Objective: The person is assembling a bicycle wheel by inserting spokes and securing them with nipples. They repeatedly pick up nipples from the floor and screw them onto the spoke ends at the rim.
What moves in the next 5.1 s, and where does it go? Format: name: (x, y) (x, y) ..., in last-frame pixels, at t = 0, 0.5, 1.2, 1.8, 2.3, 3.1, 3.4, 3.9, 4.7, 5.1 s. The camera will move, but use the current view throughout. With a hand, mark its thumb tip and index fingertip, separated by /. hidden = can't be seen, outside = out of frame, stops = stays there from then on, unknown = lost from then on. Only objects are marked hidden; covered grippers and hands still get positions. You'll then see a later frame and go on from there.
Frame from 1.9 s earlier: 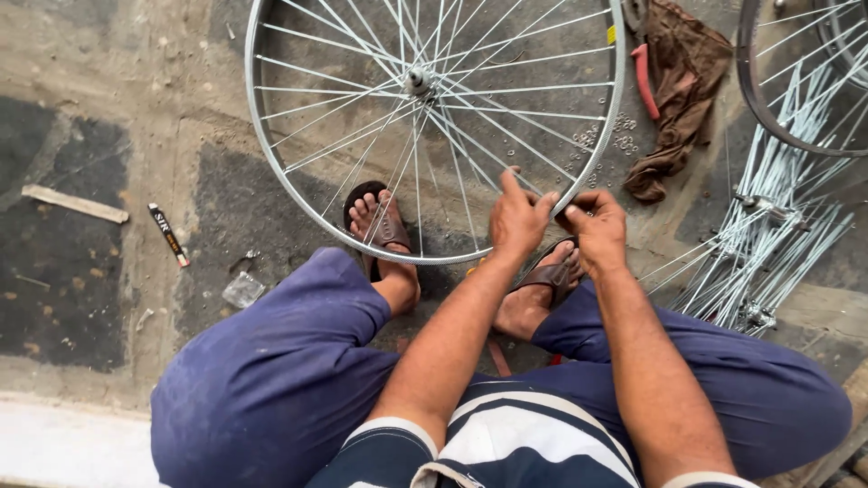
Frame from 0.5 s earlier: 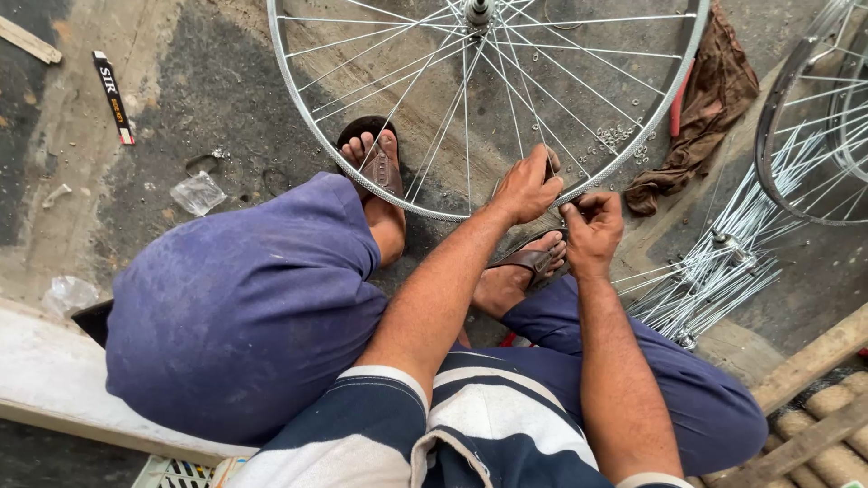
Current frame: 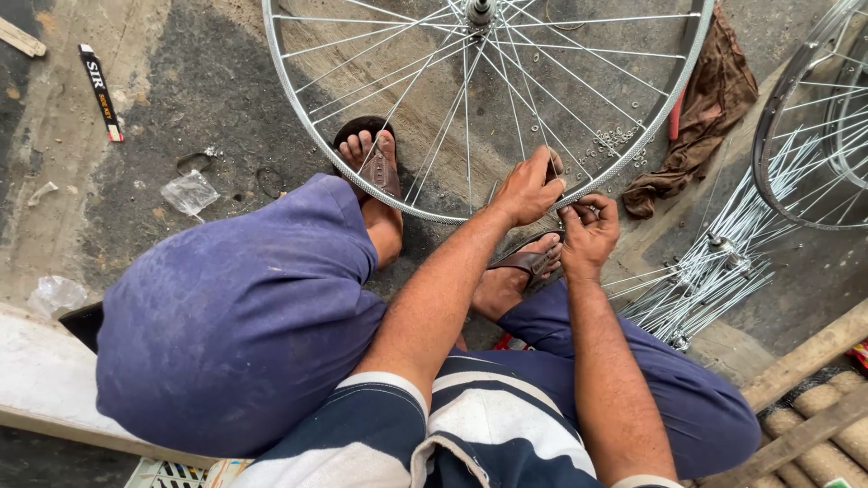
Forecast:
silver spoked bicycle wheel: (481, 16) (477, 12) (483, 15) (514, 12) (517, 9) outside outside outside outside outside
left hand: (559, 180)/(555, 167) (565, 170)/(553, 165) (556, 160)/(539, 159) (575, 173)/(570, 160) (562, 199)/(568, 169) (568, 163)/(576, 148) (570, 163)/(577, 146) (572, 162)/(580, 145) stops
right hand: (568, 207)/(581, 202) (563, 205)/(570, 199) (569, 198)/(572, 193) (577, 193)/(586, 188) (577, 188)/(584, 179) (575, 180)/(580, 170) (573, 184)/(582, 170) (578, 179)/(586, 169) (581, 177)/(586, 167) (589, 168)/(592, 157)

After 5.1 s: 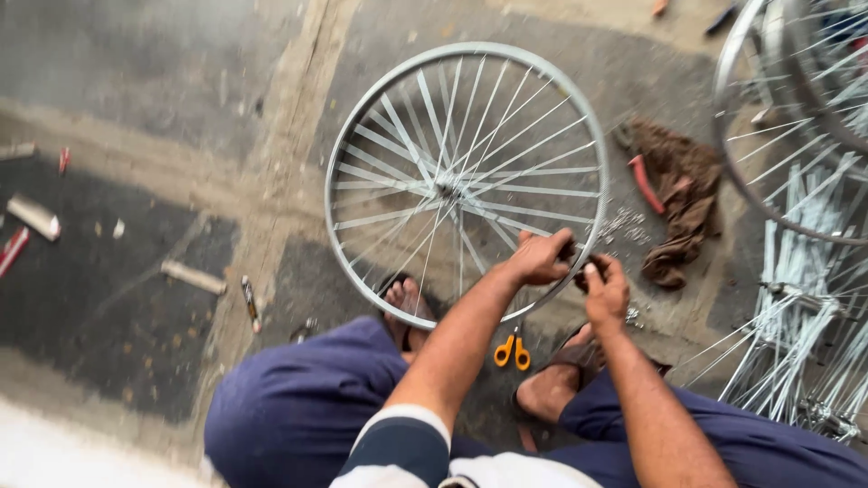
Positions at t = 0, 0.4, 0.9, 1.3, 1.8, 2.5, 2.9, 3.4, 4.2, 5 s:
silver spoked bicycle wheel: (452, 187) (445, 180) (438, 181) (439, 180) (438, 175) (443, 176) (442, 180) (445, 181) (445, 183) (434, 191)
left hand: (566, 266)/(570, 245) (565, 257)/(566, 244) (562, 257)/(562, 241) (560, 257)/(559, 244) (559, 253)/(561, 240) (461, 222)/(444, 217) (465, 216)/(458, 223) (482, 221)/(485, 222) (520, 278)/(511, 274) (533, 272)/(521, 267)
right hand: (590, 265)/(592, 255) (576, 258)/(578, 246) (572, 255)/(574, 243) (572, 254)/(574, 242) (570, 250)/(574, 238) (573, 250)/(577, 237) (556, 259)/(570, 240) (551, 263)/(583, 233) (550, 271)/(580, 235) (616, 265)/(623, 259)

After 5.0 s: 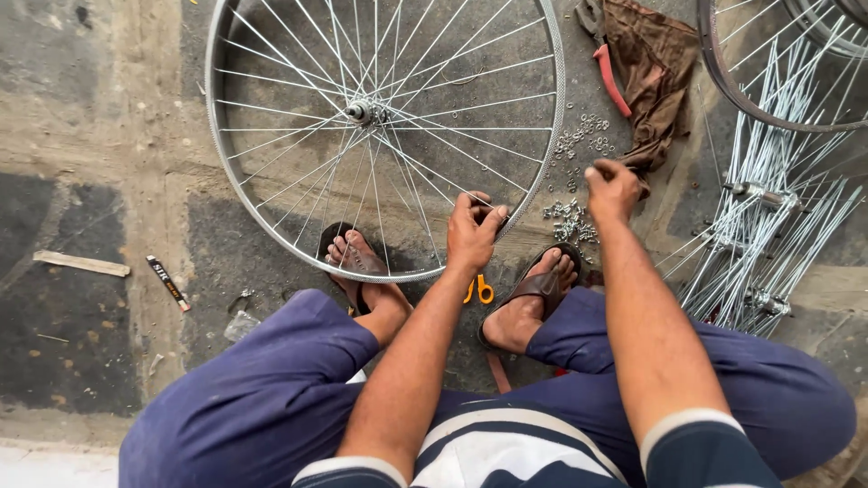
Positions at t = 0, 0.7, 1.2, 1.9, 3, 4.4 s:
silver spoked bicycle wheel: (366, 114) (371, 112) (373, 112) (373, 116) (381, 111) (396, 110)
left hand: (504, 207)/(488, 199) (510, 204)/(494, 196) (515, 204)/(499, 197) (514, 203)/(500, 194) (517, 200)/(502, 191) (526, 194)/(514, 189)
right hand: (589, 172)/(596, 163) (600, 159)/(604, 153) (598, 181)/(595, 174) (593, 176)/(597, 174) (567, 192)/(568, 192) (555, 218)/(552, 207)

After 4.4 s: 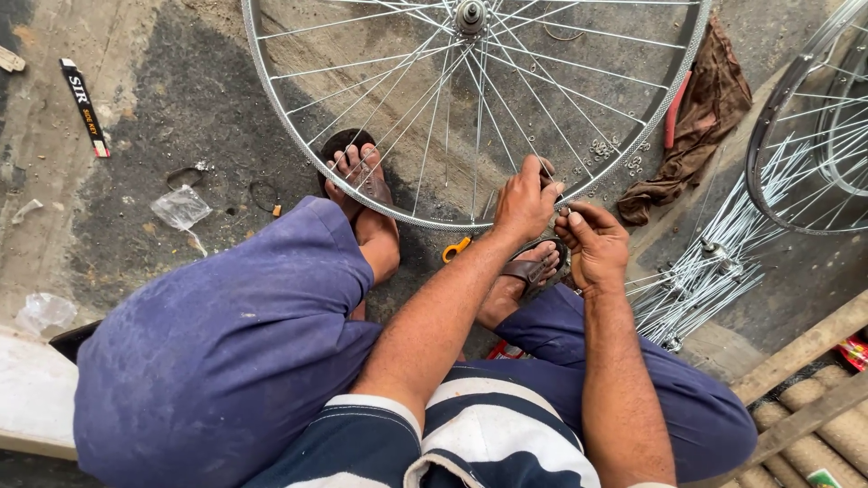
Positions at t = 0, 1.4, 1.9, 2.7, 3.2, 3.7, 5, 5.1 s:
silver spoked bicycle wheel: (471, 20) (474, 18) (477, 16) (512, 13) (518, 39) (510, 38) (532, 26) (539, 25)
left hand: (559, 182)/(546, 171) (561, 177)/(549, 171) (556, 174)/(546, 169) (556, 175)/(566, 169) (557, 198)/(566, 179) (555, 188)/(562, 180) (572, 182)/(577, 173) (577, 183)/(586, 172)
right hand: (575, 215)/(575, 205) (567, 209)/(576, 198) (566, 207)/(573, 201) (560, 200)/(573, 190) (557, 206)/(565, 199) (548, 204)/(557, 194) (593, 187)/(599, 181) (600, 183)/(605, 179)

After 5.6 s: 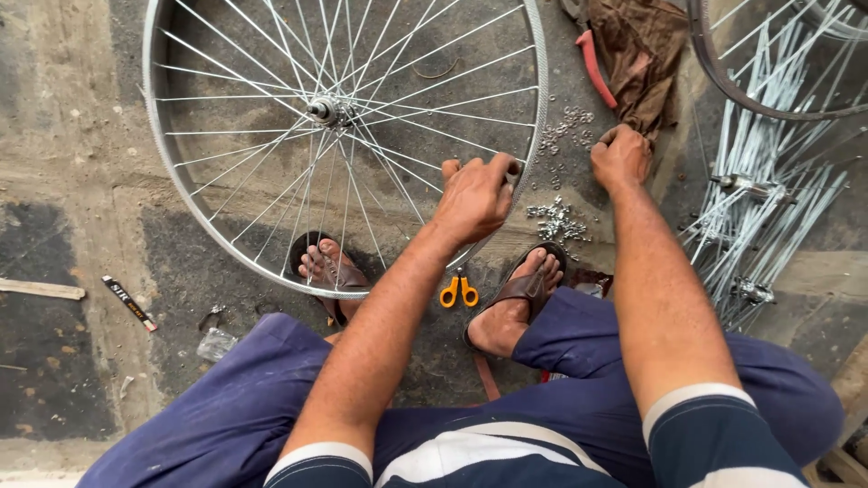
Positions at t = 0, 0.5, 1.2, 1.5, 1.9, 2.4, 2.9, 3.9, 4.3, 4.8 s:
silver spoked bicycle wheel: (328, 113) (331, 111) (326, 122) (326, 116) (333, 125) (345, 139) (345, 139) (317, 119) (301, 126) (301, 109)
left hand: (504, 187)/(511, 176) (509, 180)/(518, 172) (501, 193)/(514, 172) (502, 192)/(514, 175) (517, 182)/(523, 165) (541, 266)/(539, 252) (511, 284)/(514, 268) (434, 207)/(425, 207) (475, 209)/(466, 206) (480, 200)/(475, 204)
right hand: (603, 145)/(605, 140) (616, 179)/(620, 168) (614, 213)/(617, 209) (596, 220)/(598, 213) (577, 182)/(573, 179) (561, 255)/(556, 252) (532, 304)/(529, 289) (498, 241)/(496, 233) (494, 240)/(491, 232) (499, 245)/(494, 239)

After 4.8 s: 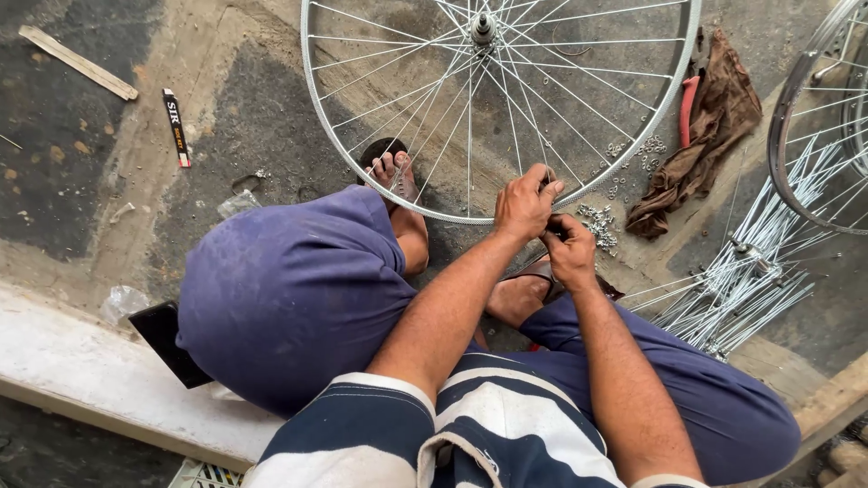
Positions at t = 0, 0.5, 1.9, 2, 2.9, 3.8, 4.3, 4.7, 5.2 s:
silver spoked bicycle wheel: (486, 31) (482, 39) (485, 44) (485, 43) (487, 43) (483, 49) stops
right hand: (544, 232)/(542, 225) (561, 216)/(576, 213) (564, 217)/(577, 220) (564, 216)/(577, 221) (565, 216)/(578, 218) (569, 218)/(584, 210) (574, 217)/(581, 207) (573, 214)/(579, 209) (568, 215)/(571, 207)

